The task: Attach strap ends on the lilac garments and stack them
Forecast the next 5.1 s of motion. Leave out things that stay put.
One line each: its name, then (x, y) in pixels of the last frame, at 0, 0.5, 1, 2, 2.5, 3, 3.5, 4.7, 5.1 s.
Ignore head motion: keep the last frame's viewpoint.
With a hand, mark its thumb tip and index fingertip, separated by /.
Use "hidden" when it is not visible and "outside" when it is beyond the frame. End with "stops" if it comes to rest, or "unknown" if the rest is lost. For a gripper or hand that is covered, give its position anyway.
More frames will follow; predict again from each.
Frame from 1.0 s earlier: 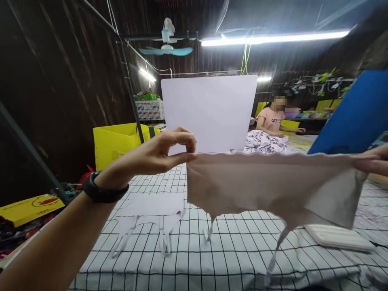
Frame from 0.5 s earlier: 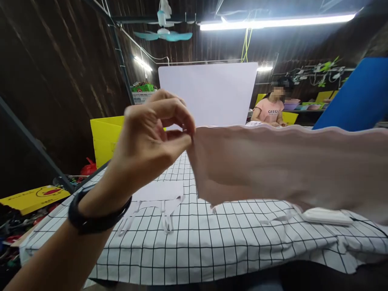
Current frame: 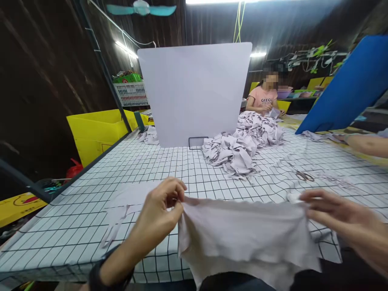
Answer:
lilac strappy garment: (246, 238) (220, 208) (210, 206) (213, 205) (218, 204) (215, 201) stops
small orange-handled tool: hidden hidden hidden outside outside (261, 244) (248, 226) (241, 217) (241, 216)
left hand: (178, 203)/(181, 205) (190, 189)/(195, 186) (260, 229)/(254, 207) (258, 228)/(253, 206) (256, 235)/(262, 237) (230, 213)/(234, 214) (228, 205)/(232, 210) stops
right hand: (287, 206)/(285, 202) (243, 187)/(241, 184) (254, 243)/(252, 251) outside (275, 254)/(271, 268) (248, 219)/(247, 238) (239, 205)/(240, 219) (233, 198)/(237, 211) (233, 198)/(237, 212)

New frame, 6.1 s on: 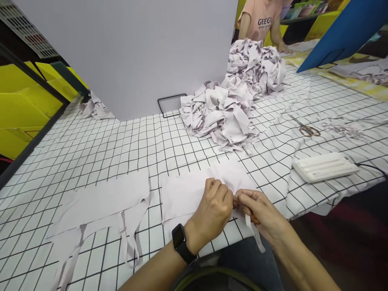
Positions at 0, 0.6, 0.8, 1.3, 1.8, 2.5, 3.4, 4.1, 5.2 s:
lilac strappy garment: (206, 188) (213, 197) (212, 194) (207, 207) (209, 203) (207, 209) (206, 212) (208, 201) (208, 193)
small orange-handled tool: (246, 210) hidden hidden hidden hidden hidden hidden (214, 281) (205, 226)
left hand: (226, 195)/(229, 206) (196, 205)/(201, 199) (197, 228)/(197, 213) (200, 234)/(199, 215) (200, 232)/(198, 215) (200, 232)/(199, 215) (202, 266)/(208, 256) (193, 230)/(196, 232) (193, 207)/(196, 215)
right hand: (231, 192)/(246, 208) (226, 267)/(222, 258) (190, 269)/(192, 265) outside (196, 271)/(197, 254) outside (218, 279)/(212, 268) (199, 249)/(206, 262) (193, 205)/(202, 218)

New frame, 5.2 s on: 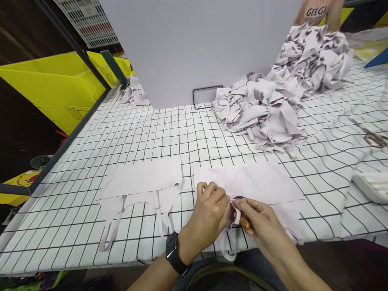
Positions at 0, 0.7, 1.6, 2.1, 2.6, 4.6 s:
lilac strappy garment: (247, 189) (246, 189) (247, 191) (271, 224) outside (135, 188)
left hand: (228, 200)/(229, 209) (226, 202)/(227, 210) (200, 172)/(199, 171) (185, 193)/(182, 190) (11, 256)/(21, 247) (219, 195)/(225, 201)
right hand: (232, 198)/(238, 213) (229, 197)/(240, 213) (270, 162)/(277, 166) unknown

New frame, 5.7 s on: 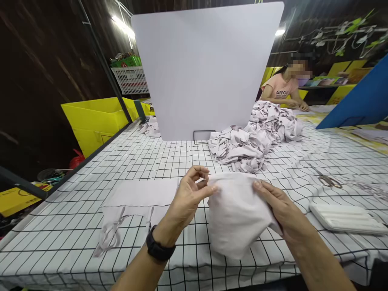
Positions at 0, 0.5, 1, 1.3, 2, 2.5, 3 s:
lilac strappy garment: (239, 212) (238, 199) (207, 241) (201, 248) (173, 275) (167, 279) (193, 268)
left hand: (222, 188)/(208, 175) (227, 183)/(222, 187) unknown
right hand: (248, 185)/(244, 185) (248, 183)/(243, 176) (205, 267)/(201, 278) (203, 216)/(202, 218) (216, 266)/(209, 253) (202, 288)/outside (216, 260)/(217, 274)

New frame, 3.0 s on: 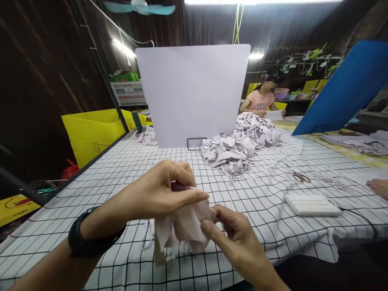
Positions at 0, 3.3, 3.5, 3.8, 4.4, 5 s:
lilac strappy garment: (185, 222) (257, 280) (235, 229) (218, 206) (214, 209) (213, 209)
left hand: (208, 193)/(179, 208) (155, 259)/(144, 269) (184, 209)/(183, 209) (184, 194)/(188, 189) (251, 218)/(253, 207) (259, 230)/(256, 210)

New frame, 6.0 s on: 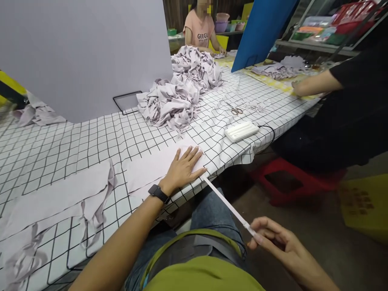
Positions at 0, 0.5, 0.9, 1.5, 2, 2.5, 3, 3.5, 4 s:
lilac strappy garment: (162, 170) (164, 168) (166, 165) (168, 163) (168, 162) (167, 162) (167, 164) (165, 160) (163, 165)
left hand: (206, 170)/(204, 151) (202, 189)/(206, 182) (191, 190)/(195, 193) (187, 172)/(189, 170) (183, 162)/(186, 166) (184, 162)/(186, 168) (183, 165)/(187, 171) (168, 170)/(172, 163) (141, 189)/(146, 185)
right hand: (252, 230)/(244, 229) (208, 189)/(205, 194) (195, 190)/(198, 203) (194, 171)/(196, 177) (186, 162)/(193, 172) (186, 156)/(191, 166) (182, 159)/(194, 167) (181, 144)/(188, 152) (169, 219)/(172, 220)

